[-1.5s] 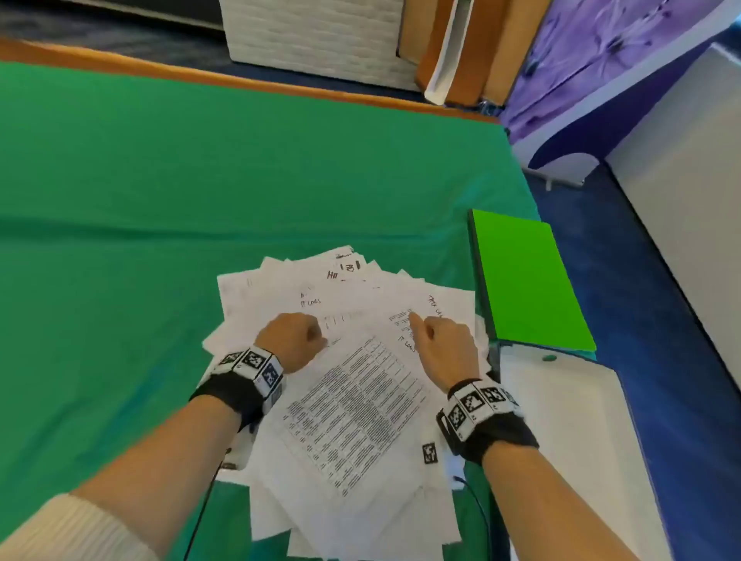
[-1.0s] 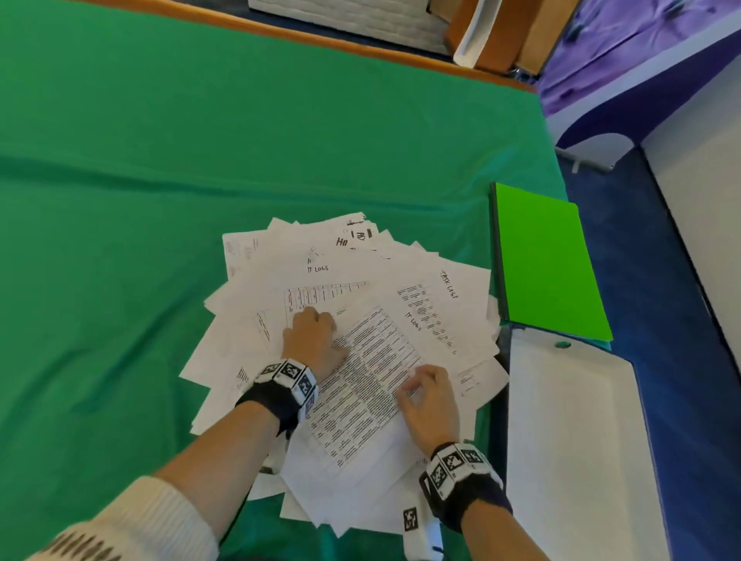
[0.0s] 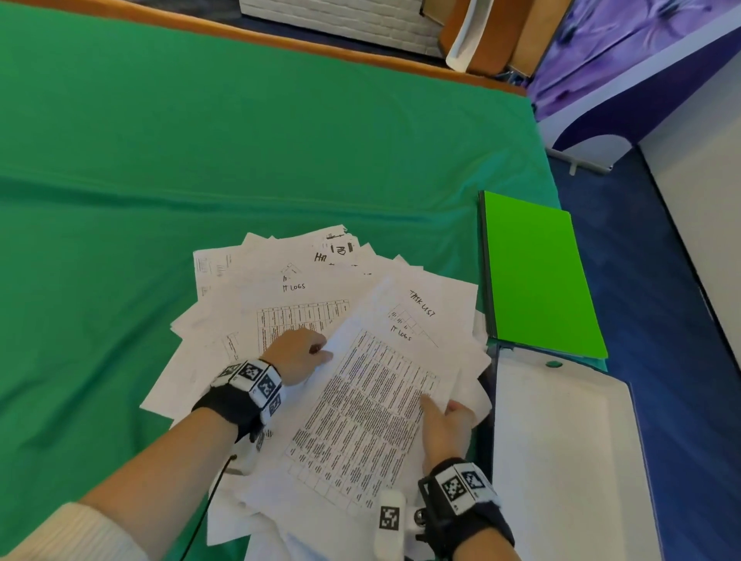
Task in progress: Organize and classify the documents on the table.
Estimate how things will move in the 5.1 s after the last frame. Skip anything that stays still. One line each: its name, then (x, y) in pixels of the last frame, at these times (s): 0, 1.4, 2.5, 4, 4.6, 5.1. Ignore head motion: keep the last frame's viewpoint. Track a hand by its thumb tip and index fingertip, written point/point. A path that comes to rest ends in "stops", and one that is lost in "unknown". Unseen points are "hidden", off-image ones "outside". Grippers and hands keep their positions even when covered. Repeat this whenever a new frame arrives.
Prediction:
stack of printed papers: (359, 419) (345, 443) (335, 451) (413, 413) (358, 444) (339, 311)
left hand: (331, 349)/(310, 359) (321, 387)/(313, 384) (296, 368)/(259, 389) (315, 382)/(277, 331) (337, 399)/(337, 381) (293, 325)/(299, 291)
right hand: (421, 395)/(428, 398) (410, 393)/(437, 393) (423, 404)/(423, 417) (482, 405)/(492, 395) (430, 400)/(425, 390) (394, 333)/(403, 311)

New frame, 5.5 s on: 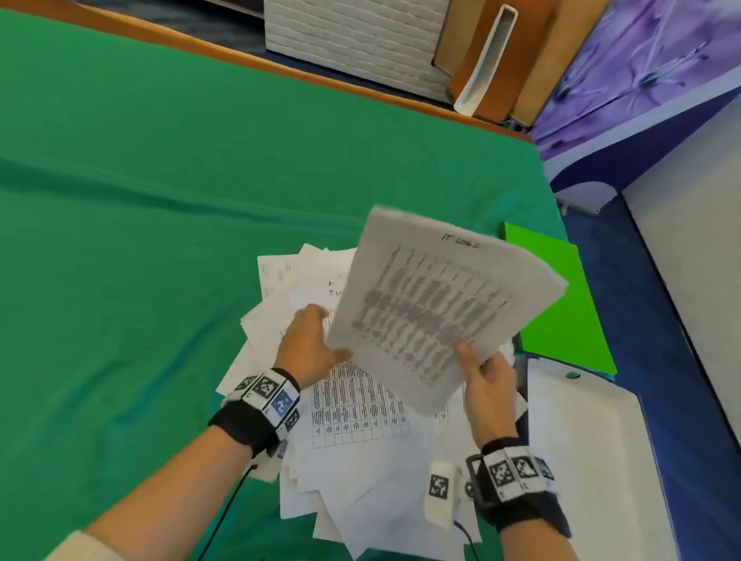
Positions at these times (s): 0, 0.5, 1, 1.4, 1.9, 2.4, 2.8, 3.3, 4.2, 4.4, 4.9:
stack of printed papers: (428, 310) (410, 395) (399, 403) (458, 369) (369, 403) (402, 403) (393, 404) (367, 426) (377, 401) (376, 400) (369, 418)
left hand: (355, 350)/(329, 314) (334, 363)/(305, 353) (354, 353)/(351, 367) (303, 355)/(260, 341) (293, 351)/(264, 351) (336, 335)/(323, 336) (292, 350)/(260, 350) (299, 344)/(288, 345) (308, 335)/(271, 330) (319, 348)/(287, 343) (336, 348)/(343, 341)
right hand: (465, 343)/(463, 335) (450, 393)/(450, 387) (434, 391)/(454, 376) (502, 372)/(511, 360) (403, 374)/(407, 363) (449, 379)/(450, 367) (435, 377)/(430, 367) (389, 383)/(409, 359) (416, 377)/(425, 363) (416, 383)/(420, 366) (403, 388)/(414, 375)

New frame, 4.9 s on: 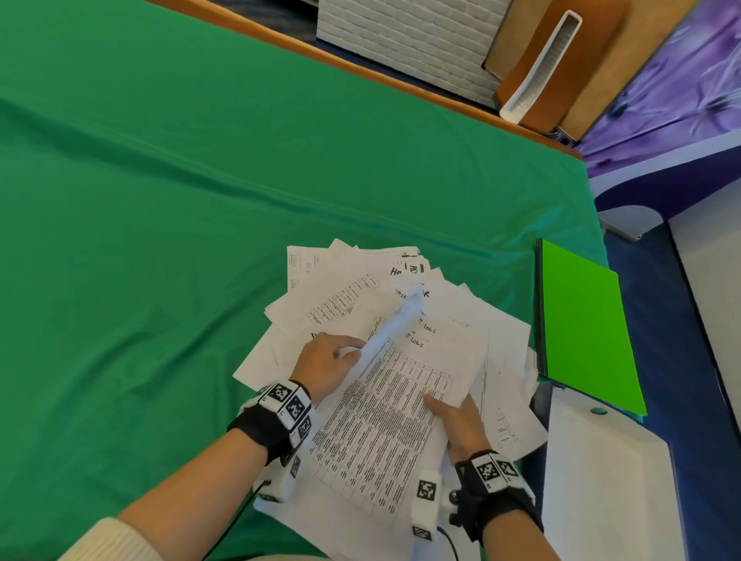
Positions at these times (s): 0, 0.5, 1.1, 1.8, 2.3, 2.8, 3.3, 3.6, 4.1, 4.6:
stack of printed papers: (382, 426) (411, 443) (456, 356) (438, 301) (323, 350) (310, 355) (327, 357) (332, 361) (332, 305) (379, 388)
sheets headed Tasklist and HR: hidden hidden hidden (381, 425) (381, 425) (411, 387) (490, 339) (584, 294) (395, 390) hidden
left hand: (357, 350)/(365, 344) (405, 399)/(411, 396) (414, 345)/(408, 317) (380, 282)/(380, 276) (278, 333)/(290, 314) (261, 342)/(272, 318) (279, 344)/(290, 317) (289, 348)/(304, 327) (305, 324)/(293, 327) (348, 374)/(339, 329)
right hand: (420, 400)/(432, 388) (438, 416)/(437, 401) (515, 362)/(514, 336) (465, 333)/(474, 315) (455, 404)/(477, 412) (437, 393)/(448, 392) (540, 352)/(541, 343) (616, 350)/(621, 328) (434, 404)/(439, 393) (414, 367)/(441, 373)

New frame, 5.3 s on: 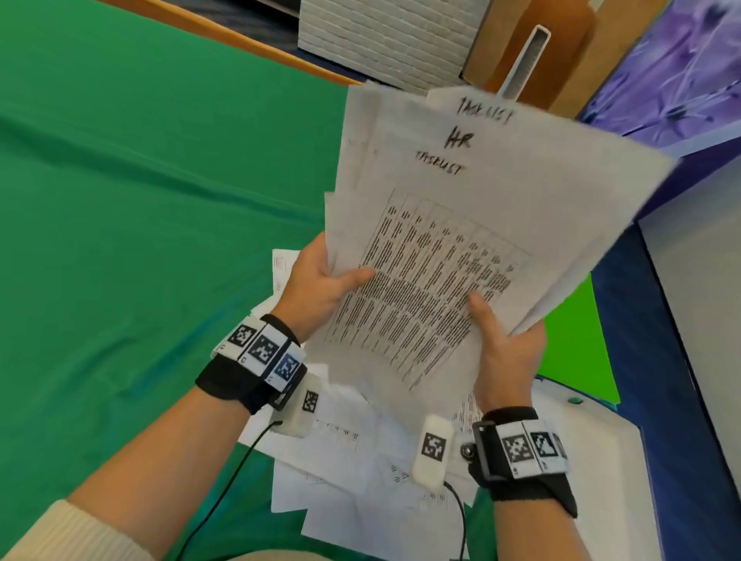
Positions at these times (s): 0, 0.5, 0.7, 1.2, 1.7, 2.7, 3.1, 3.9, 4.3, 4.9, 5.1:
stack of printed papers: (446, 254) (416, 286) (413, 282) (412, 290) (402, 291) (323, 360) (327, 362) (322, 366) (317, 369) (329, 386) (329, 386)
printed sheet headed HR: (427, 400) (427, 400) (427, 400) (427, 400) (427, 400) (434, 366) (468, 319) (322, 371) (316, 373) (328, 389) (328, 387)
printed sheets headed Tasklist: hidden hidden hidden hidden hidden hidden (397, 352) (408, 359) (421, 342) (505, 315) (502, 290)
left hand: (372, 270)/(363, 236) (375, 288)/(368, 256) (370, 281)/(357, 250) (378, 287)/(349, 253) (363, 312)/(354, 292) (297, 349)/(293, 335) (300, 351)/(295, 338) (291, 346)/(288, 325) (282, 348)/(274, 327) (304, 354)/(303, 326) (306, 349)/(304, 325)
right hand: (468, 297)/(493, 286) (429, 318)/(449, 294) (430, 307)/(457, 284) (432, 315)/(459, 295) (424, 324)/(439, 313) (452, 409)/(472, 421) (496, 339)/(502, 326) (420, 381)/(435, 398) (454, 355)/(464, 351) (579, 331)/(592, 311) (591, 312)/(583, 299)

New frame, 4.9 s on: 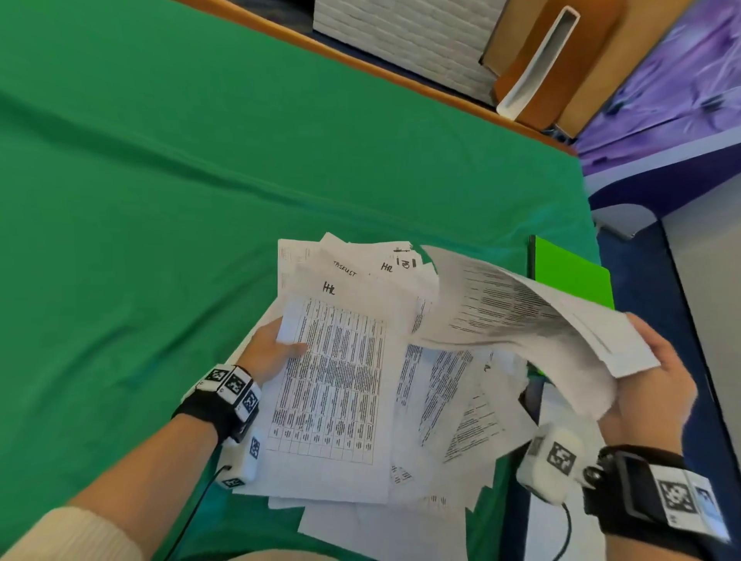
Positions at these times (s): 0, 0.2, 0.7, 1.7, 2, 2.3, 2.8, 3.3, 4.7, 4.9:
stack of printed papers: (332, 382) (332, 382) (328, 329) (384, 369) (374, 368) (365, 374) (403, 364) (433, 316) (482, 420) (491, 413)
printed sheet headed HR: (331, 385) (331, 384) (328, 329) hidden hidden hidden hidden hidden hidden hidden
printed sheets headed Tasklist: (521, 318) (519, 291) (367, 404) (384, 370) (374, 369) hidden hidden hidden hidden hidden
bunch of sheets headed HR: hidden hidden hidden hidden hidden hidden hidden (350, 378) (399, 342) (393, 321)
left hand: (308, 348)/(308, 319) (310, 343)/(309, 318) (318, 317)/(316, 326) (331, 359)/(345, 323) (343, 358)/(348, 319) (328, 357)/(337, 319) (384, 343)/(381, 321) (400, 277)/(391, 244) (373, 355)/(348, 338) (360, 333)/(349, 339)
right hand: (600, 339)/(616, 318) (616, 319)/(607, 305) (434, 345)/(427, 338) (414, 387)/(418, 391) (426, 402)/(450, 404) (428, 391)/(410, 394) (436, 370)/(451, 342) (450, 345)/(474, 315) (524, 440)/(528, 431) (521, 437)/(525, 425)

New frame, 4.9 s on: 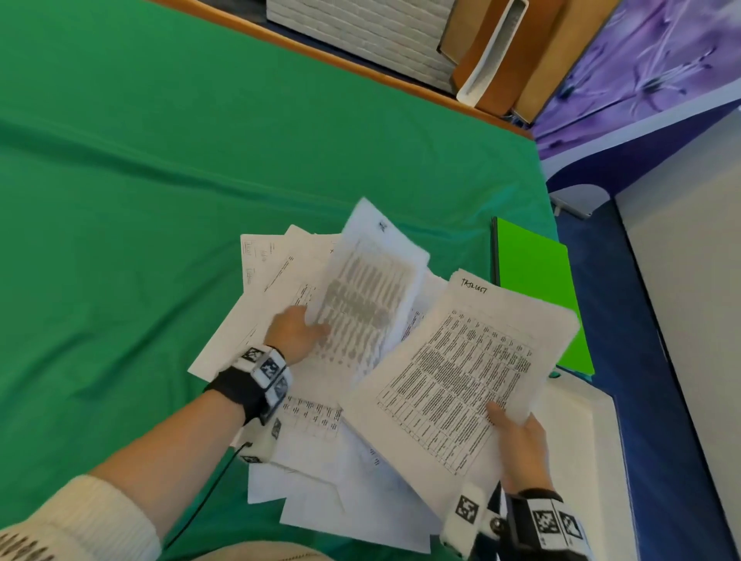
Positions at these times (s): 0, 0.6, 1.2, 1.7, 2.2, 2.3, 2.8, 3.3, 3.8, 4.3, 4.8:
stack of printed papers: (461, 387) (437, 385) (468, 388) (509, 359) (475, 366) (475, 368) (454, 377) (476, 351) (448, 355) (355, 426) (372, 389)
bunch of sheets headed HR: (361, 307) (305, 330) (317, 341) (339, 328) (327, 320) (328, 324) (302, 249) (312, 132) (342, 330) (347, 409) (361, 380)
left hand: (330, 322)/(320, 329) (267, 349)/(248, 341) (288, 336)/(251, 320) (306, 331)/(259, 313) (307, 334)/(298, 317) (298, 334)/(295, 317) (259, 231)/(261, 227) (264, 183)/(276, 166) (302, 336)/(302, 328) (302, 384)/(337, 374) (339, 361)/(312, 325)
right hand: (490, 407)/(493, 395) (454, 404)/(463, 397) (502, 415)/(505, 410) (528, 390)/(533, 383) (494, 393)/(504, 386) (497, 395)/(507, 389) (493, 397)/(497, 389) (490, 370)/(494, 361) (428, 378)/(430, 365) (417, 389)/(432, 386) (405, 405)/(408, 380)

